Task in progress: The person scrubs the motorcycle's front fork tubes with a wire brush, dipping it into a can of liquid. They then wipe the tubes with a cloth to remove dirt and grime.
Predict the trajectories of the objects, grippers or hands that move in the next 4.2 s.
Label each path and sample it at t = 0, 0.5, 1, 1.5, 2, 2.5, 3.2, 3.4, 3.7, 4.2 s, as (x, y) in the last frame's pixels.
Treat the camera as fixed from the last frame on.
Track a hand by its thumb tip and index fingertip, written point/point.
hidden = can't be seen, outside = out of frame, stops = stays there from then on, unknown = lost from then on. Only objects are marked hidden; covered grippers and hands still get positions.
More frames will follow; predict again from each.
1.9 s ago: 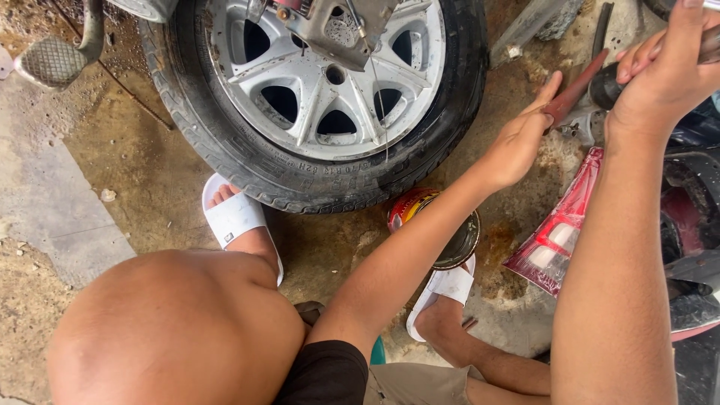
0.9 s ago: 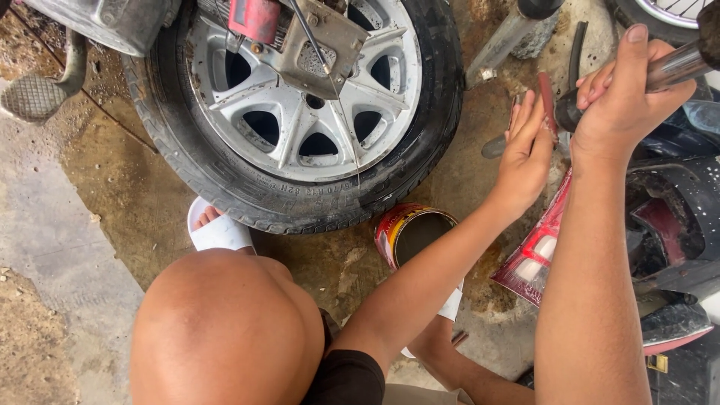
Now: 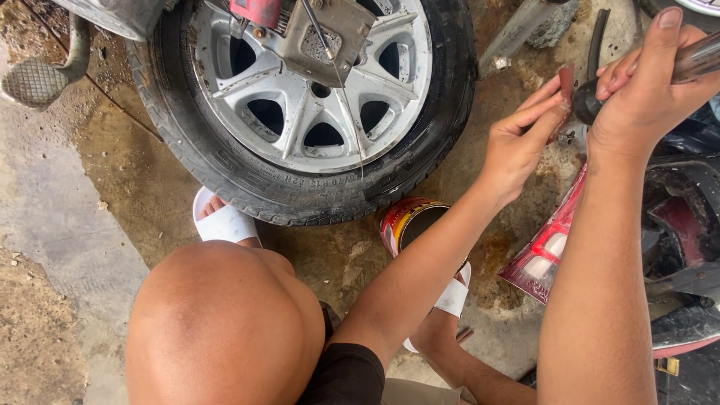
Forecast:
reddish-brown sandpaper sheet: (566, 83) (576, 67) (557, 95) (562, 82) (567, 80) (561, 80) (567, 75) (559, 72) (571, 65) (559, 78)
left hand: (562, 109)/(566, 93) (571, 86)/(574, 71) (572, 124)/(565, 104) (568, 109)/(566, 92) (570, 104)/(570, 89) (566, 103)/(566, 88) (569, 95)/(569, 83) (559, 90)/(559, 80) (568, 88)/(570, 74) (564, 107)/(564, 90)
right hand: (670, 17)/(641, 69) (672, 16)/(645, 60) (668, 23)/(632, 81) (660, 29)/(623, 85) (661, 32)/(639, 80) (647, 58)/(632, 76) (646, 50)/(636, 75) (650, 38)/(635, 80) (647, 37)/(631, 84) (644, 37)/(633, 83)

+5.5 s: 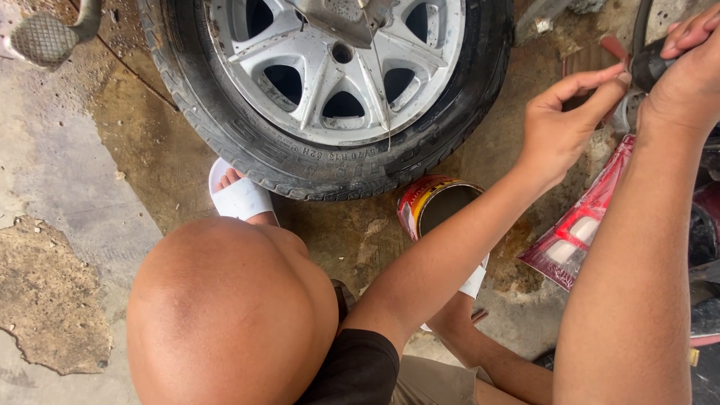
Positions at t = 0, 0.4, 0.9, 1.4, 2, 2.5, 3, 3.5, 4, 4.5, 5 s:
reddish-brown sandpaper sheet: (614, 51) (609, 55) (606, 57) (600, 59) (609, 51) (601, 59) (593, 88) (609, 48) (603, 62) (602, 67) (608, 49)
left hand: (623, 81)/(622, 66) (623, 84)/(620, 71) (627, 79)/(626, 67) (626, 85)/(626, 76) (622, 74)/(623, 60) (625, 85)/(623, 76) (634, 105)/(634, 99) (616, 75)/(611, 59) (624, 89)/(618, 89) (621, 93)/(619, 91) (619, 73)/(617, 72)
right hand: (718, 16)/(702, 36) (718, 17)/(701, 37) (710, 27)/(683, 40) (700, 31)/(685, 42) (701, 31)/(685, 44) (697, 30)/(685, 45) (698, 30)/(683, 48) (692, 33)/(681, 46) (701, 30)/(683, 44) (700, 34)/(682, 45) (692, 32)/(679, 44)

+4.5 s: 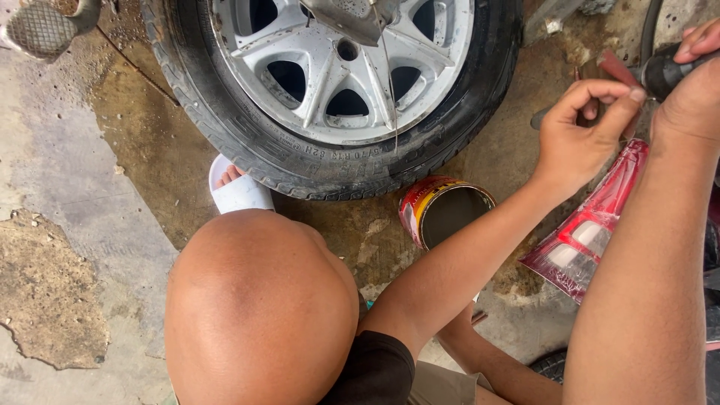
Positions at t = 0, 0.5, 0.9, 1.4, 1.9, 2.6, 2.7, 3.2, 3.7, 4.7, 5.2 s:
reddish-brown sandpaper sheet: (616, 69) (623, 51) (611, 66) (609, 76) (620, 63) (630, 37) (625, 39) (609, 99) (498, 91) (558, 71) (621, 49)
motorcycle front fork: (665, 72) (664, 69) (664, 69) (663, 72) (663, 70) (661, 69) (661, 69) (664, 66) (678, 69) (679, 69) (656, 82)
left hand: (635, 96)/(633, 95) (634, 76)/(631, 74) (638, 88)/(634, 96) (640, 99)/(634, 102) (638, 92)/(633, 93) (639, 64)/(644, 59) (635, 80)/(640, 61) (629, 115)/(622, 114) (499, 99)/(518, 82) (560, 92)/(580, 68) (617, 112)/(620, 46)
right hand: (717, 36)/(698, 48) (709, 35)/(694, 47) (715, 35)/(693, 44) (713, 35)/(695, 48) (710, 38)/(697, 46) (717, 32)/(692, 47) (719, 28)/(693, 44) outside/(709, 32) (437, 215)/(444, 220) (631, 79)/(678, 66) (640, 121)/(652, 99)

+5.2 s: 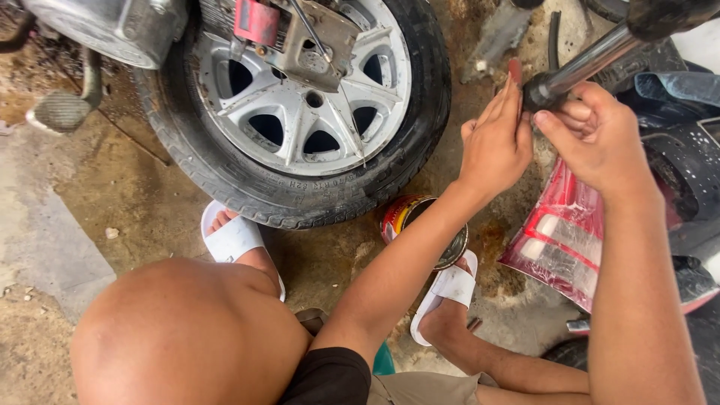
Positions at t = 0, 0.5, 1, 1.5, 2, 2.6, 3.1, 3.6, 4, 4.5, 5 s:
reddish-brown sandpaper sheet: (514, 74) (487, 101) (479, 141) (472, 103) (463, 102) (460, 105) (453, 113) (450, 101) (467, 76) (457, 106) (453, 133)
motorcycle front fork: (540, 92) (503, 115) (516, 121) (496, 111) (486, 108) (492, 110) (493, 111) (496, 112) (499, 111) (498, 110) (485, 111)
left hand: (524, 118)/(514, 72) (522, 140)/(496, 76) (514, 161)/(493, 150) (472, 130)/(481, 103) (457, 128)/(471, 80) (463, 145)/(481, 99) (459, 149)/(479, 102) (463, 130)/(485, 89) (466, 108)/(507, 84) (472, 156)/(486, 102) (487, 177)/(484, 124)
right hand: (538, 120)/(542, 104) (509, 103)/(523, 136) (514, 107)/(511, 105) (496, 103)/(498, 101) (477, 83)/(480, 99) (485, 85)/(491, 103) (486, 83)/(490, 109) (487, 82)/(491, 101) (491, 85)/(513, 58) (495, 82)/(502, 64) (480, 79)/(488, 76)

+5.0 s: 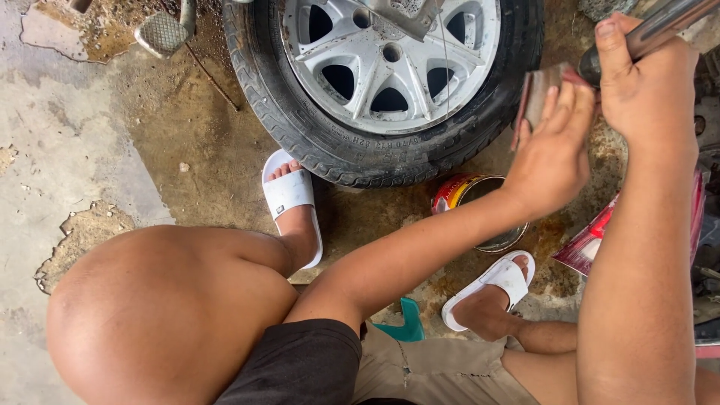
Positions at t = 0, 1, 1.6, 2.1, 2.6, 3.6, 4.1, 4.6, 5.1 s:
reddish-brown sandpaper sheet: (543, 92) (534, 68) (545, 85) (547, 83) (548, 81) (567, 69) (567, 98) (540, 191) (496, 212)
motorcycle front fork: (594, 65) (594, 65) (592, 63) (592, 64) (594, 63) (619, 60) (679, 47) (698, 42) (698, 42)
left hand: (574, 146)/(586, 82) (552, 122)/(576, 58) (585, 154)/(582, 88) (587, 148)/(581, 82) (595, 138)/(575, 67) (562, 108)/(593, 71) (564, 107)/(583, 93) (547, 187)/(527, 189) (480, 214)/(477, 214)
right hand: (599, 22)/(605, 24) (602, 11)/(597, 54) (602, 15)/(598, 27) (605, 17)/(606, 19) (608, 11)/(615, 59) (618, 48)/outside (702, 33)/(666, 27) (550, 202)/(543, 188) (482, 228)/(488, 225)

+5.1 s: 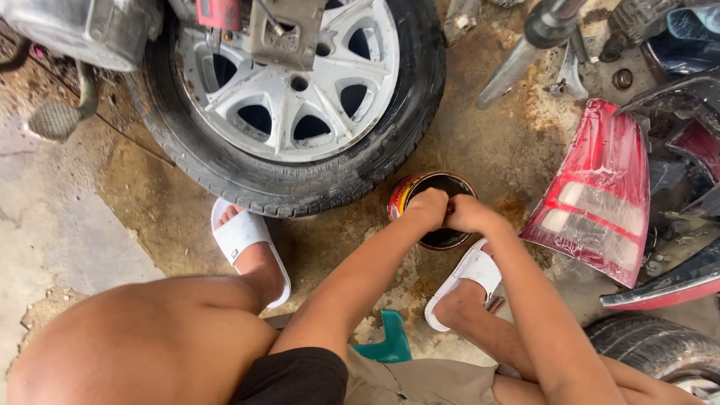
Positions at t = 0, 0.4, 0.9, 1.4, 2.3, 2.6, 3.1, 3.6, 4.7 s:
reddish-brown sandpaper sheet: (449, 208) (451, 169) (538, 102) (520, 80) (530, 54) (544, 57) (540, 59) (528, 62) (545, 53)
motorcycle front fork: (548, 25) (548, 25) (548, 25) (551, 18) (564, 14) (560, 20) (560, 21) (557, 20) (571, 15)
left hand: (437, 213)/(434, 213) (463, 147)/(457, 127) (523, 49)/outside outside/(551, 5) outside outside outside outside outside
right hand: (436, 227)/(444, 222) (446, 170)/(447, 150) (536, 118)/(528, 95) (446, 78)/(516, 75) (439, 68)/(530, 36) (450, 71)/(551, 37) (451, 78)/(540, 35) (437, 80)/(532, 43) (448, 53)/(562, 36)

